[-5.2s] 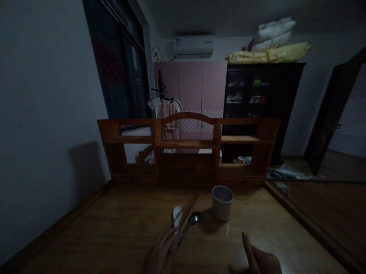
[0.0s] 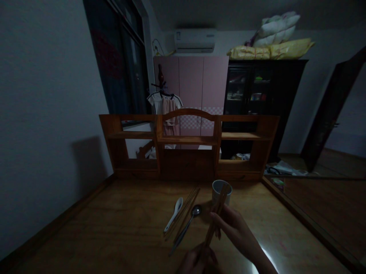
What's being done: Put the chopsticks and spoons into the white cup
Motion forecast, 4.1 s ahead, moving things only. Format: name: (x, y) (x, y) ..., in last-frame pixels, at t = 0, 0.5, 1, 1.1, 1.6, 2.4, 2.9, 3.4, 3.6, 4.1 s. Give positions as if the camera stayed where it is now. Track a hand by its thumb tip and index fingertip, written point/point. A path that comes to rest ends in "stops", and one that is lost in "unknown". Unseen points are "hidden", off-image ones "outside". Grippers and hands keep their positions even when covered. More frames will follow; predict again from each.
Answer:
pair of wooden chopsticks: (214, 219) (210, 216) (203, 219) (204, 220) (203, 217) (202, 220) (219, 172) (220, 176) stops
right hand: (213, 215)/(211, 216) (204, 219)/(204, 215) (198, 226)/(204, 225) (199, 227)/(204, 226) (197, 228)/(200, 221) (201, 221)/(200, 222) (222, 168)/(220, 168) (219, 171)/(221, 174) (219, 174)/(220, 177) (218, 177)/(222, 180)

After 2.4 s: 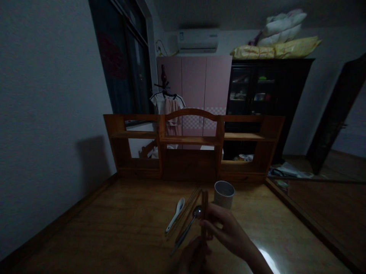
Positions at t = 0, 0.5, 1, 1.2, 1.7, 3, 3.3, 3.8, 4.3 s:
pair of wooden chopsticks: (204, 221) (223, 172) (223, 177) stops
left hand: (207, 247)/(209, 238) (208, 245)/(203, 226) (211, 249)/(204, 226) (213, 250)/(206, 227) (213, 251)/(207, 228) (214, 251)/(216, 244) (214, 254)/(218, 250) (215, 253)/(218, 252) (215, 253)/(219, 255)
right hand: (203, 222)/(203, 223) (225, 169)/(223, 168) (222, 172)/(223, 175) (221, 174)/(222, 177) (221, 178)/(224, 181) (222, 179)/(226, 183) (223, 180)/(225, 183) (224, 176)/(221, 175) (223, 178)/(221, 178)

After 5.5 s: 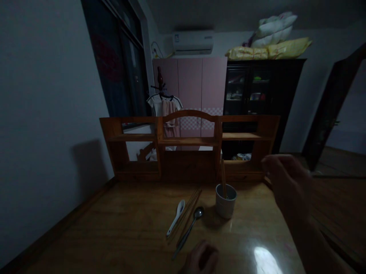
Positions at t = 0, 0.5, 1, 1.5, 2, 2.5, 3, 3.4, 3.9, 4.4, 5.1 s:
pair of wooden chopsticks: (182, 218) (182, 218) (182, 218) (182, 218) (182, 218) (182, 218) (192, 206) (189, 211) (190, 212) (190, 209) (189, 217)
left hand: (218, 252)/(218, 255) (203, 238)/(207, 258) (180, 226)/(179, 231) (172, 229)/(175, 225) (178, 226)/(179, 227) (191, 217)/(199, 212) (195, 196)/(192, 194) (193, 202)/(190, 198) (195, 201)/(191, 198) (194, 201)/(190, 198) (194, 202)/(193, 199)

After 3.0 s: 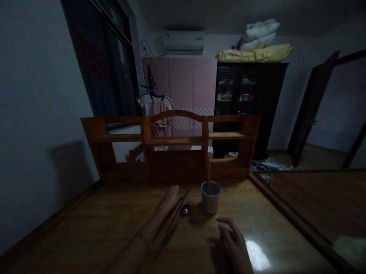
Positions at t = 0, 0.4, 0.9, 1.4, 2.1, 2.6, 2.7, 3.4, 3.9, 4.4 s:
pair of wooden chopsticks: (176, 204) (173, 209) (174, 210) (174, 207) (172, 214) (175, 202) (177, 195) (183, 206) (189, 212) (189, 211)
left hand: (183, 195)/(180, 193) (181, 201)/(178, 197) (182, 200)/(178, 197) (181, 200)/(178, 197) (181, 200)/(180, 198) (182, 198)/(181, 198) (181, 193)/(181, 192) (190, 206)/(192, 204) (197, 213)/(201, 204) (198, 215)/(201, 208)
right hand: (222, 226)/(218, 221) (222, 228)/(218, 222) (222, 226)/(219, 224) (221, 227)/(218, 224) (220, 227)/(217, 226) (219, 228)/(217, 227) (219, 228)/(217, 226) (207, 208)/(204, 203) (197, 198)/(195, 199) (198, 196)/(197, 199)

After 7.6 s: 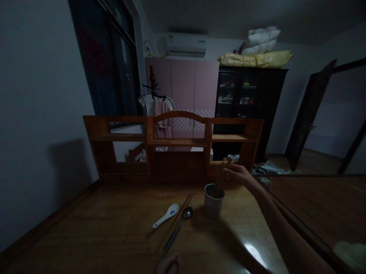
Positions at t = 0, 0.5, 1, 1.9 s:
right hand: (226, 170)/(224, 169) (231, 172)/(232, 174) (224, 175)/(227, 179) (221, 177)/(223, 180)

